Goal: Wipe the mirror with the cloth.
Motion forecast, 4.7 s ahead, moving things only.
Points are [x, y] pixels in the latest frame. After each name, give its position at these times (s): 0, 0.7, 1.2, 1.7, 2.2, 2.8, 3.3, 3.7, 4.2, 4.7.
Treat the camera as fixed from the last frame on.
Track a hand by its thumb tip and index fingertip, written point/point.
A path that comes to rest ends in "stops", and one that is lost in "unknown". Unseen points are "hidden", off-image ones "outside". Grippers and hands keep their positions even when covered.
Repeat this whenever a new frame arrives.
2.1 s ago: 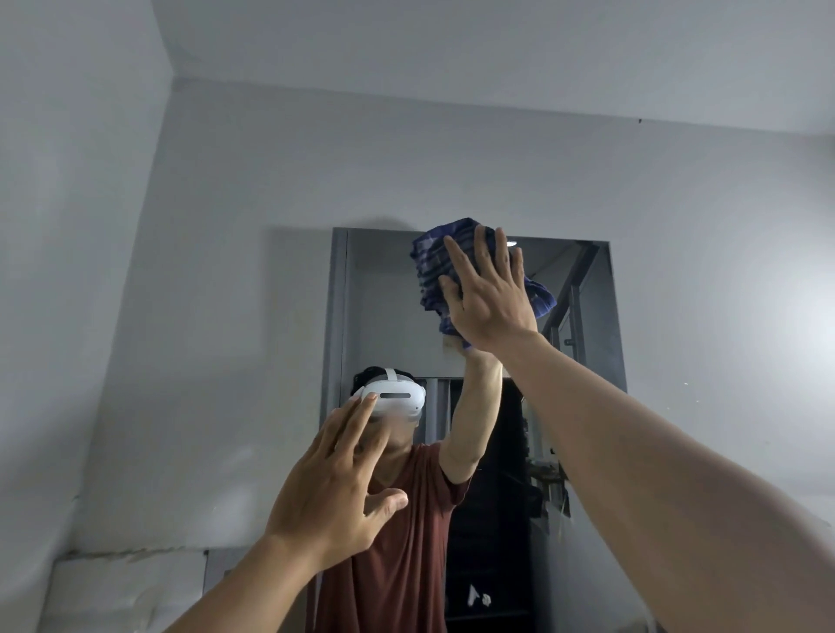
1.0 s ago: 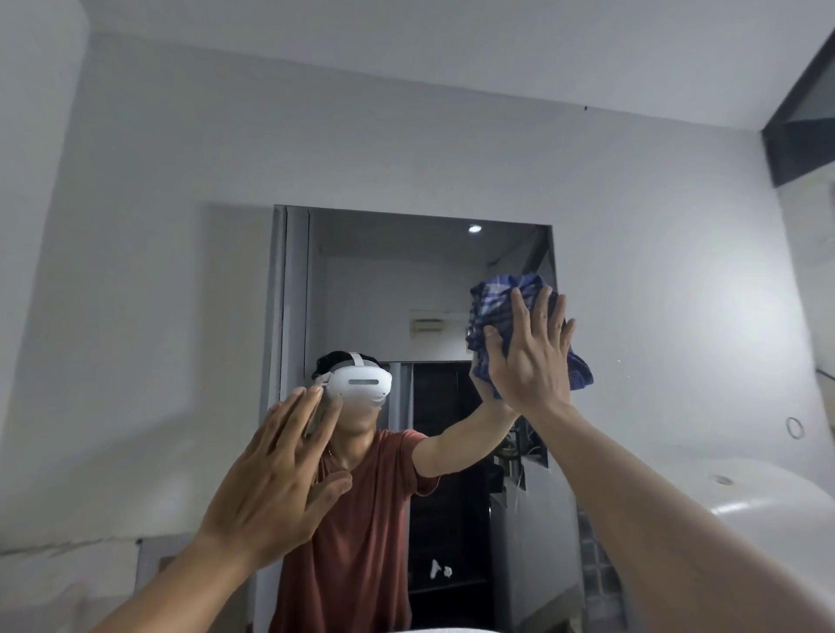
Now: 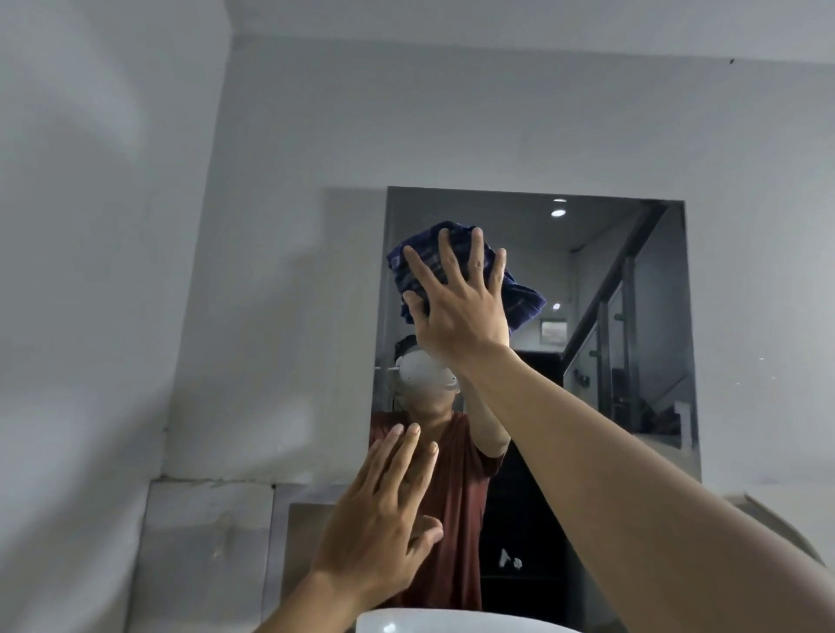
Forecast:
blue plaid cloth: [457, 278] [434, 361] [534, 357] [614, 354] [673, 394] [656, 480] [531, 451] [426, 455] [453, 545] [595, 499]
left hand: [442, 526]/[427, 445] [421, 542]/[408, 462] [419, 537]/[407, 463] [452, 418]/[443, 352] [458, 417]/[451, 350] [442, 360]/[438, 307] [427, 353]/[431, 302] [426, 352]/[431, 303] [435, 430]/[434, 368] [440, 445]/[437, 386]
right hand: [412, 288]/[414, 245] [409, 395]/[383, 359] [498, 379]/[486, 334] [575, 356]/[576, 313] [638, 378]/[656, 339] [618, 460]/[642, 423] [475, 448]/[491, 401] [390, 491]/[377, 434] [428, 589]/[395, 537] [555, 514]/[551, 461]

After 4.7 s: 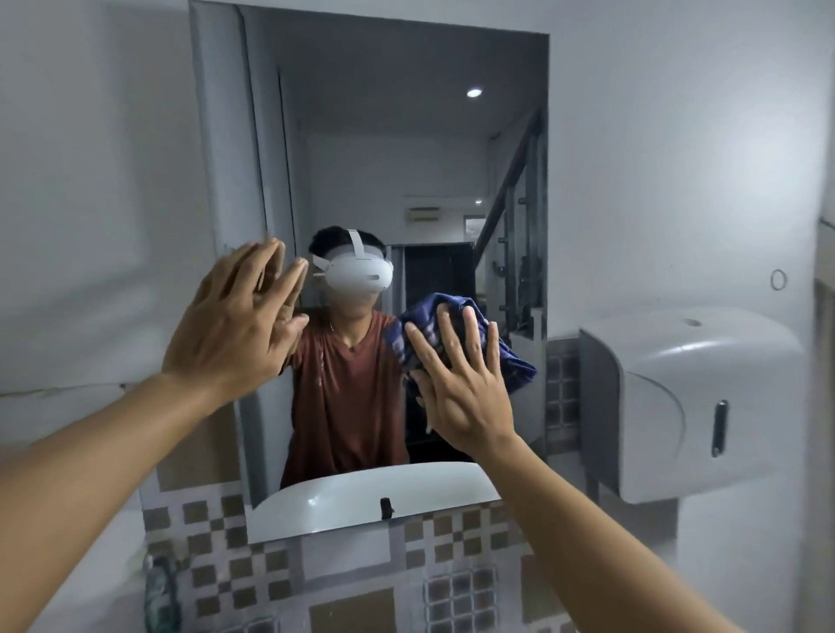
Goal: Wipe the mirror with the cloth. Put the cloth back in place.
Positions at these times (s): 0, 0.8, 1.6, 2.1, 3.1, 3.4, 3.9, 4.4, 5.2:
blue plaid cloth: [455, 348] [516, 432] [424, 430] [310, 442] [501, 466] [504, 489] [417, 483] [300, 511] [261, 535]
left hand: [298, 318]/[290, 260] [303, 344]/[295, 283] [293, 333]/[284, 278] [284, 335]/[273, 277] [284, 346]/[277, 297] [285, 347]/[276, 298] [282, 346]/[276, 297] [279, 355]/[275, 303] [230, 488]/[246, 475]
right hand: [420, 367]/[417, 322] [486, 431]/[508, 391] [381, 440]/[396, 394] [286, 478]/[255, 434] [471, 471]/[491, 426] [476, 495]/[494, 451] [410, 521]/[366, 497] [287, 557]/[245, 533] [259, 481]/[243, 445]

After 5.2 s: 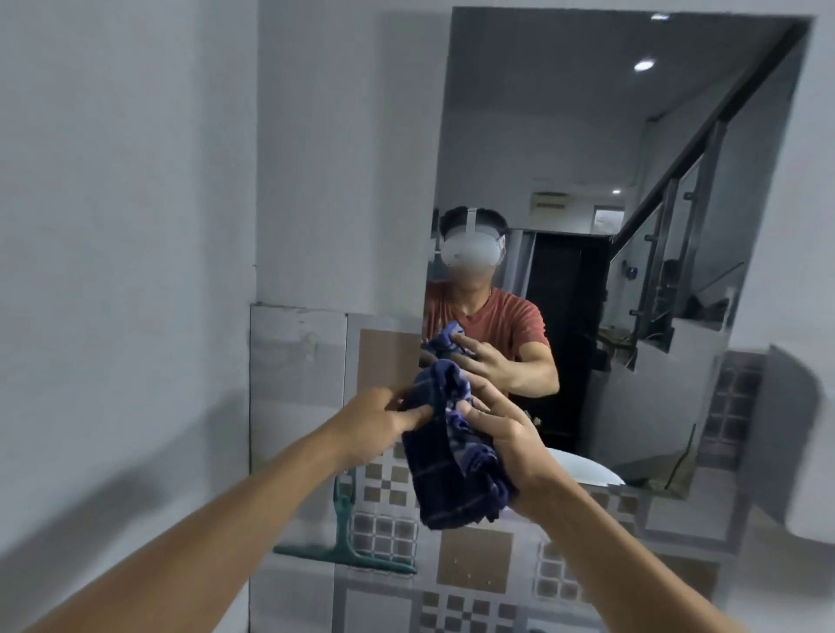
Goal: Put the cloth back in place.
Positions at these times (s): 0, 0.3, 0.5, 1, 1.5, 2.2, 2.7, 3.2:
blue plaid cloth: [453, 446] [408, 429] [359, 410] [293, 323] [288, 363] [300, 369] [307, 359] [296, 365]
left hand: [434, 406]/[444, 400] [407, 377]/[398, 382] [369, 359]/[362, 357] [279, 272]/[277, 261] [276, 317]/[291, 312] [288, 330]/[303, 315] [274, 319]/[294, 315] [288, 331]/[297, 315]
right hand: [456, 407]/[444, 377] [466, 372]/[430, 357] [405, 380]/[404, 343] [335, 284]/[317, 271] [302, 329]/[313, 330] [324, 332]/[304, 315] [323, 313]/[309, 310] [320, 337]/[309, 316]

